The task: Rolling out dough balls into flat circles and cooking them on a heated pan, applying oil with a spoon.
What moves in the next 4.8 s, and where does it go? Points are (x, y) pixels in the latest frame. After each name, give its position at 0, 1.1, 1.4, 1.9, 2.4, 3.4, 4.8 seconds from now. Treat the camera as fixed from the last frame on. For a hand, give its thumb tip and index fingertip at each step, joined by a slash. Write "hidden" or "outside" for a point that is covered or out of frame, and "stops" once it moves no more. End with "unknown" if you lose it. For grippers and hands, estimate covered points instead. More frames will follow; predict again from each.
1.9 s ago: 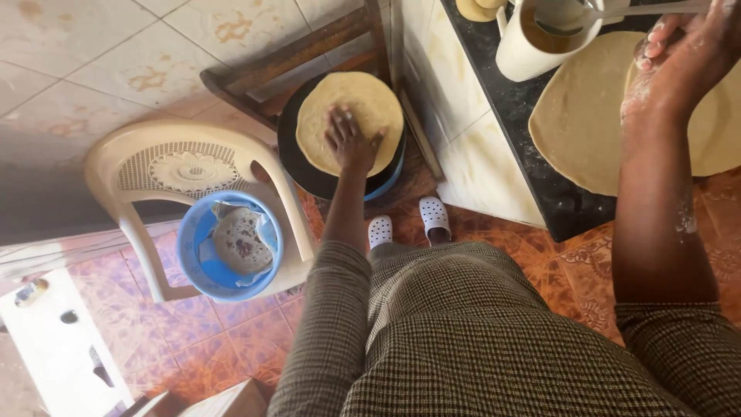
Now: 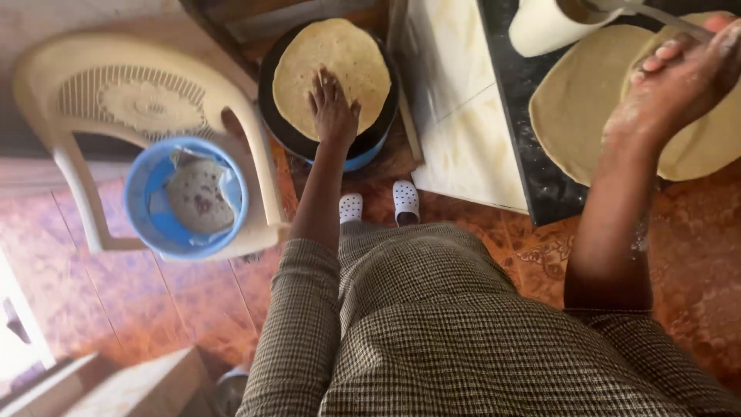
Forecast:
metal spoon: (654, 14) (710, 24) (576, 36) (420, 50) (374, 17) outside (434, 101)
partly cooked speckled flatbread: (331, 79) (326, 95) (321, 100) (319, 108) (315, 107) (312, 103) (343, 76)
left hand: (360, 98)/(331, 76) (345, 129)/(332, 87) (331, 132)/(327, 90) (322, 134)/(324, 101) (320, 132)/(323, 111) (335, 127)/(322, 100) (358, 88)/(347, 59)
right hand: outside/(705, 23) (734, 47)/(720, 27) (696, 25)/(669, 39) (459, 46)/(445, 51) (424, 9)/(408, 17) (716, 32)/(689, 18) (467, 103)/(455, 101)

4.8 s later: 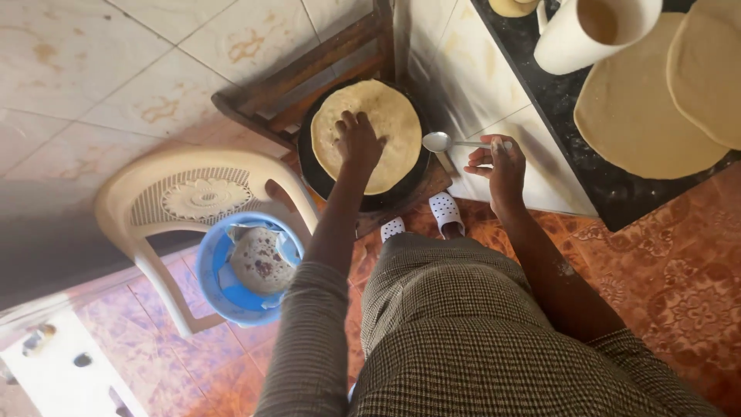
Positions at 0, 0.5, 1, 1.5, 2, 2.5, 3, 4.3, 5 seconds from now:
metal spoon: (463, 144) (554, 97) (672, 35) (665, 45) (467, 109) (414, 114) (416, 130) (583, 166) hidden
partly cooked speckled flatbread: (366, 136) (356, 143) (354, 149) (356, 150) (359, 161) (356, 169) (354, 156) (368, 133) (356, 129)
left hand: (381, 141)/(366, 119) (395, 154)/(372, 125) (390, 163)/(365, 133) (390, 170)/(364, 140) (401, 190)/(368, 162) (374, 250)/(330, 228) (365, 156)/(350, 144) (362, 145)/(378, 127) (395, 137)/(354, 112)
right hand: (498, 139)/(484, 138) (643, 125)/(620, 118) outside/(707, 29) outside/(723, 67) (528, 107)/(512, 108) (429, 109)/(420, 109) (439, 122)/(422, 124) (667, 180)/(635, 173) (723, 40)/(672, 41)

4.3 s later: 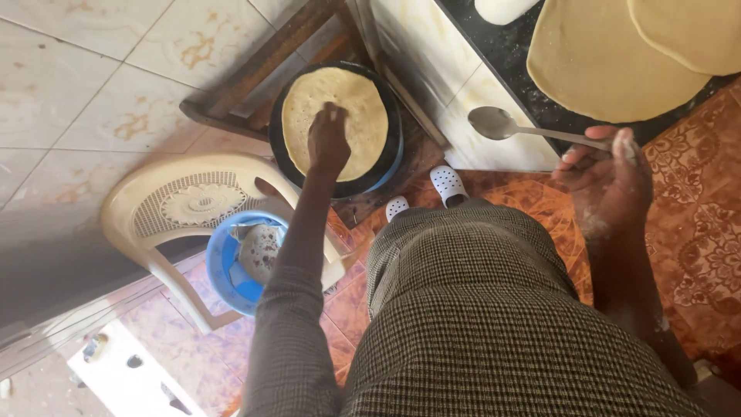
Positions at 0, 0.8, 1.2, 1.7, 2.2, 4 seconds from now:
left hand: (333, 137)/(345, 116) (368, 124)/(322, 104) (360, 173)/(347, 128) (724, 233)/(708, 214) outside outside
right hand: (623, 135)/(592, 132) outside (697, 193)/(664, 171) outside outside unknown

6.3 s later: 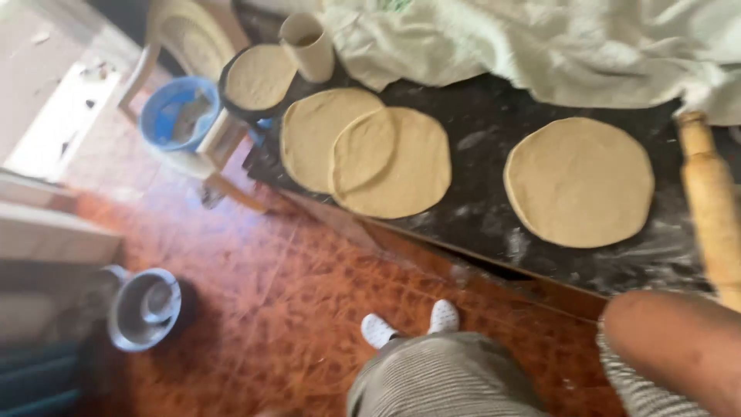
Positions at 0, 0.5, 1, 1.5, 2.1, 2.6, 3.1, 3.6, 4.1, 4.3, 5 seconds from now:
metal spoon: hidden hidden hidden hidden hidden outside (278, 12) (269, 0) (222, 5) (226, 27) hidden
partly cooked speckled flatbread: (259, 76) (259, 76) (259, 76) (259, 76) (259, 76) (259, 76) (251, 62) (252, 62) (241, 69) (237, 65) (195, 28)

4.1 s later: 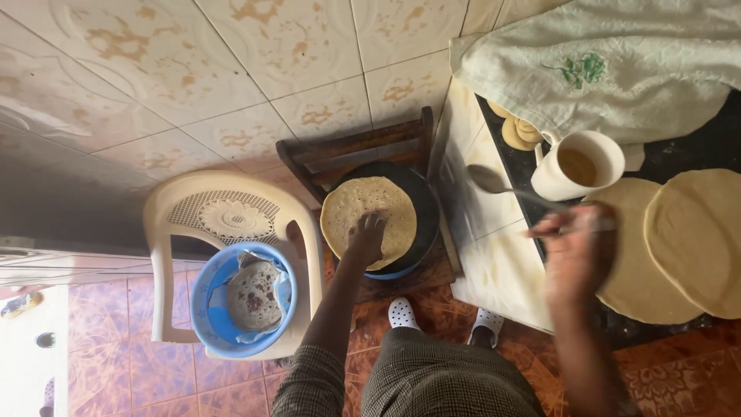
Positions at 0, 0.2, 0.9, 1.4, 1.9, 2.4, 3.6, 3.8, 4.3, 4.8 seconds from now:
metal spoon: (527, 197) (447, 205) hidden hidden (470, 225) (631, 176) (408, 224) (385, 253) (374, 213) (390, 184)
partly cooked speckled flatbread: (368, 222) (368, 222) (350, 220) (367, 221) (385, 207) (377, 219) stops
left hand: (384, 258)/(384, 219) (388, 254)/(383, 227) (346, 218)/(357, 214) (355, 219)/(366, 204) (385, 241)/(393, 208) (513, 178)/(508, 151) (346, 353)/(346, 342) (328, 372)/(328, 363) (324, 382)/(324, 376) (322, 377)/(322, 365)
right hand: (594, 208)/(574, 213) (473, 213)/(466, 214) (393, 245)/(388, 236) (410, 252)/(401, 239) (517, 254)/(498, 237) (680, 175)/(648, 176) (440, 241)/(430, 233) (407, 248)/(402, 241) (399, 217)/(395, 216) (408, 199)/(404, 198)

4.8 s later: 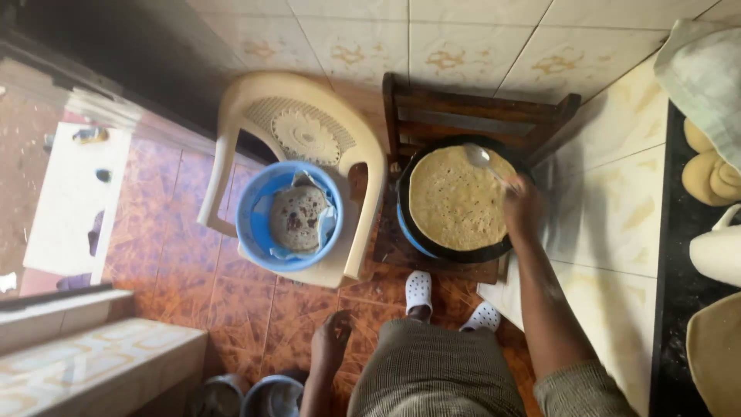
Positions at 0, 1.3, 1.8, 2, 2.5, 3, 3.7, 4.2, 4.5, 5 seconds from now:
metal spoon: (492, 170) hidden outside outside (463, 195) (472, 169) (493, 243) (517, 256) outside outside
left hand: (347, 332)/(349, 320) (397, 255)/(405, 255) (368, 302)/(372, 301) (345, 348)/(348, 351) (362, 354)/(363, 349) (353, 416)/outside (346, 365)/(346, 361) (350, 344)/(353, 342) (358, 330)/(361, 332) (353, 325)/(356, 319)

